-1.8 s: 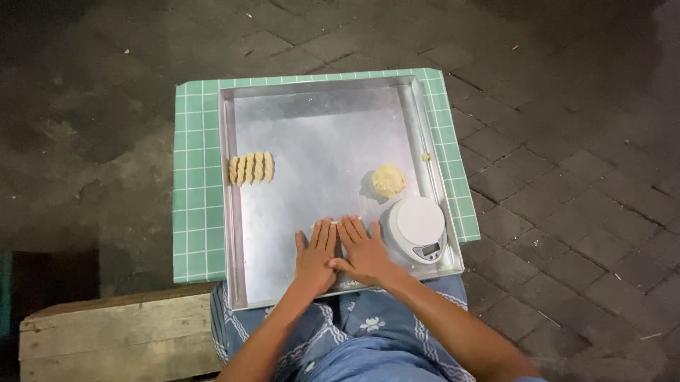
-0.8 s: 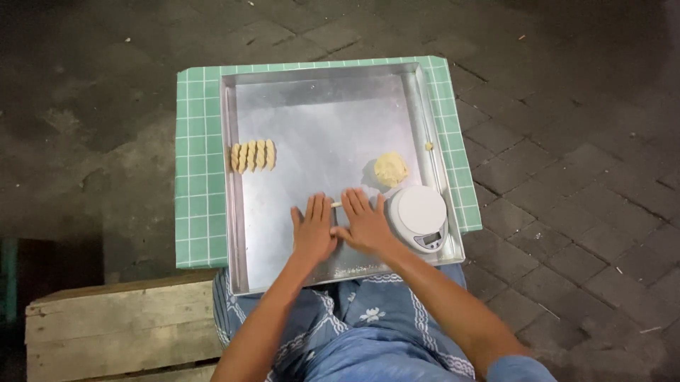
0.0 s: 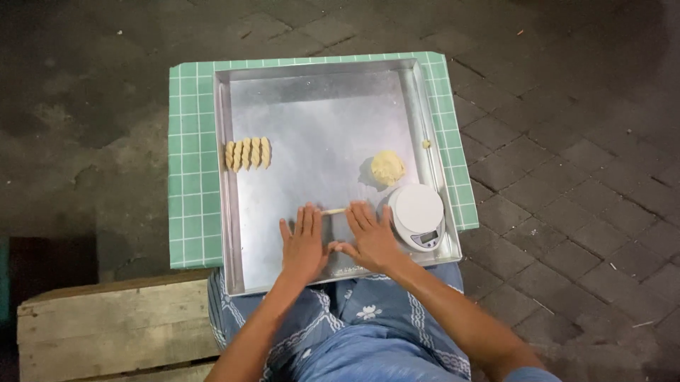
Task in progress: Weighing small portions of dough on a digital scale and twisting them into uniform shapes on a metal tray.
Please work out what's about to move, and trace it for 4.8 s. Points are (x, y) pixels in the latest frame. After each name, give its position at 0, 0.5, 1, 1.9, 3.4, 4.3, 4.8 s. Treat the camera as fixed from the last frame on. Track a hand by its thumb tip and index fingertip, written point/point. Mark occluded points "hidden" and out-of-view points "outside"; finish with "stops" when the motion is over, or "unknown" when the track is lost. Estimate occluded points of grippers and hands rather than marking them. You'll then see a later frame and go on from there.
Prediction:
right hand: (339, 248)/(349, 211) (330, 248)/(339, 211) (325, 239)/(339, 202) (332, 238)/(344, 200) (326, 240)/(338, 200) (333, 242)/(344, 204) (334, 239)/(346, 200)

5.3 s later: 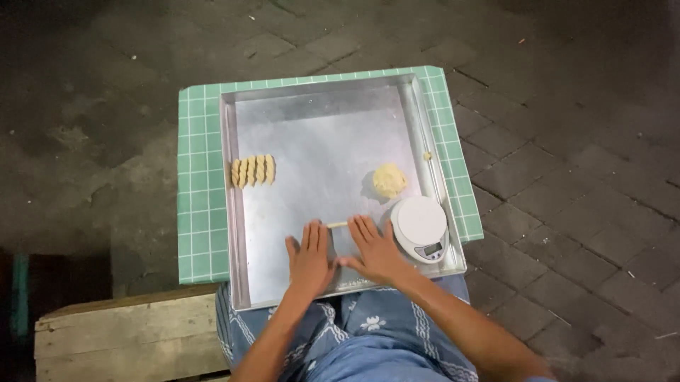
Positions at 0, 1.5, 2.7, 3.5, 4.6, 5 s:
thin rope of pale dough: (337, 224) (334, 208) (333, 215) (336, 219) stops
left hand: (336, 257)/(320, 222) (333, 239)/(326, 209) (333, 238)/(329, 206) (335, 249)/(327, 218) (340, 249)/(318, 219) (336, 244)/(314, 215)
right hand: (340, 253)/(352, 213) (335, 243)/(346, 207) (325, 239)/(335, 204) (335, 248)/(345, 212) (341, 249)/(353, 209) (342, 247)/(355, 209)

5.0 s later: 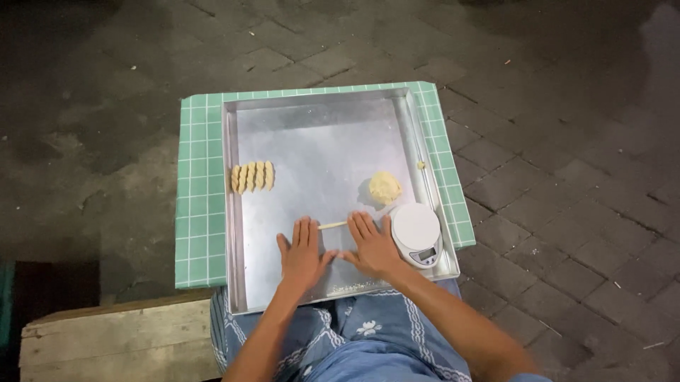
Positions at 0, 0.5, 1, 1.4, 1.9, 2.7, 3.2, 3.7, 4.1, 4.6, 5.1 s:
left hand: (332, 249)/(311, 220) (332, 256)/(327, 224) (328, 249)/(322, 221) (327, 252)/(321, 222) (333, 258)/(318, 227) (331, 254)/(312, 222) (323, 254)/(319, 223) (326, 259)/(316, 227) (328, 261)/(315, 227) (330, 255)/(312, 225) (332, 261)/(312, 230)
right hand: (338, 252)/(351, 215) (323, 261)/(332, 223) (323, 255)/(333, 220) (328, 254)/(338, 219) (334, 260)/(345, 223) (335, 254)/(347, 215) (321, 260)/(328, 223) (324, 262)/(334, 224) (329, 261)/(339, 223) (333, 254)/(344, 218) (341, 259)/(350, 220)

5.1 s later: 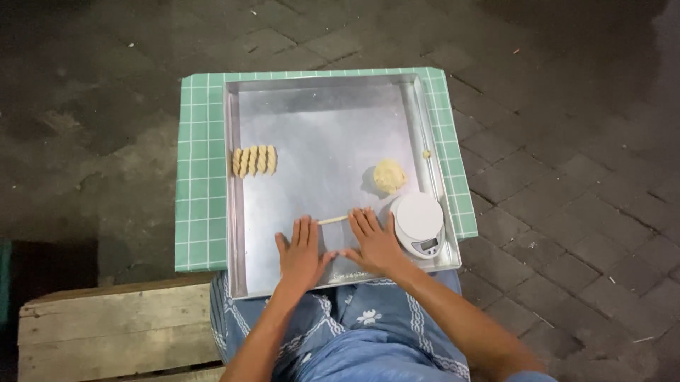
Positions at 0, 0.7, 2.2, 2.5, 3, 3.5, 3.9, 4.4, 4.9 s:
thin rope of pale dough: (333, 220) (329, 208) (331, 203) (333, 211) (333, 207) (334, 222) (334, 225) (332, 217) (334, 224)
left hand: (332, 250)/(312, 218) (327, 234)/(309, 200) (333, 232)/(318, 204) (334, 238)/(317, 209) (308, 220)/(308, 214) (332, 255)/(328, 223) (330, 251)/(327, 219) (330, 247)/(322, 216) (333, 251)/(317, 220)
right hand: (342, 247)/(352, 209) (333, 227)/(346, 193) (337, 234)/(346, 200) (343, 238)/(351, 204) (361, 207)/(359, 202) (337, 250)/(335, 223) (335, 249)/(338, 218) (333, 241)/(340, 209) (345, 247)/(352, 212)

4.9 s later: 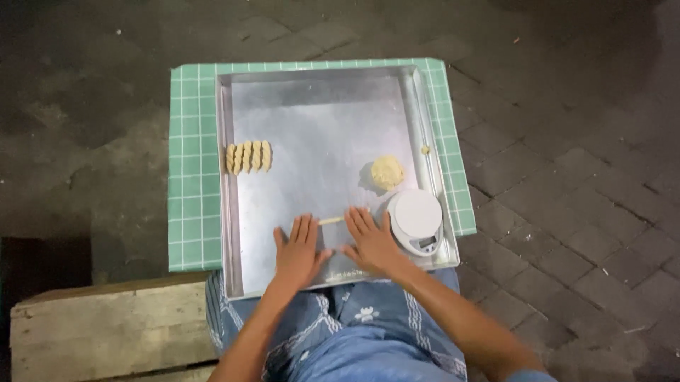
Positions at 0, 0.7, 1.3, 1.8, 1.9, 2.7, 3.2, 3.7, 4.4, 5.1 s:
thin rope of pale dough: (330, 221) (329, 210) (329, 209) (327, 204) stops
left hand: (330, 248)/(313, 217) (325, 229)/(305, 197) (327, 244)/(321, 210) (330, 235)/(315, 202) (329, 235)/(315, 203) (324, 231)/(307, 201) (321, 234)/(316, 205) (326, 239)/(311, 208) (324, 238)/(302, 207) (297, 240)/(271, 218)
right hand: (341, 243)/(348, 208) (338, 221)/(351, 190) (326, 240)/(335, 205) (331, 239)/(340, 203) (331, 233)/(340, 199) (331, 227)/(344, 192) (318, 238)/(326, 202) (326, 244)/(337, 207) (340, 237)/(351, 199) (350, 261)/(356, 237)

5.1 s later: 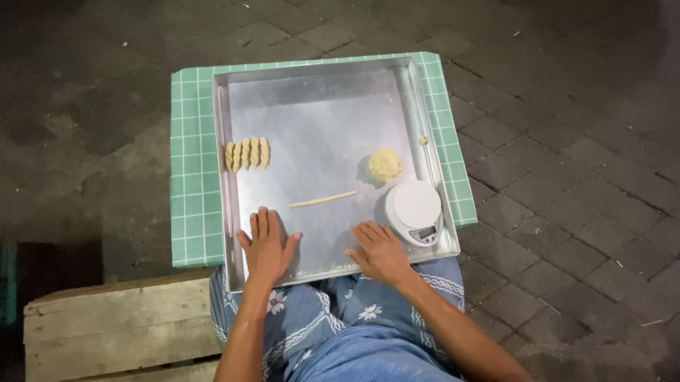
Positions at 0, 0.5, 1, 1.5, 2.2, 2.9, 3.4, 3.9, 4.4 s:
thin rope of pale dough: (323, 199) (323, 199) (323, 199) (325, 205) (324, 205) (337, 187) (329, 193) (331, 202) (333, 204)
left hand: (297, 234)/(271, 212) (296, 231)/(269, 209) (299, 228)/(279, 207) (323, 219)/(317, 200) (323, 212)/(320, 201) (330, 187)/(335, 182) (331, 185)/(329, 177) (331, 194)/(328, 189) (333, 196)/(329, 190)
right hand: (349, 253)/(355, 229) (355, 249)/(360, 244) (354, 248)/(358, 243) (355, 248)/(358, 240) (355, 249)/(357, 239) (355, 191)/(346, 185) (340, 192)/(326, 193) (337, 200)/(327, 196) (324, 221)/(336, 196)

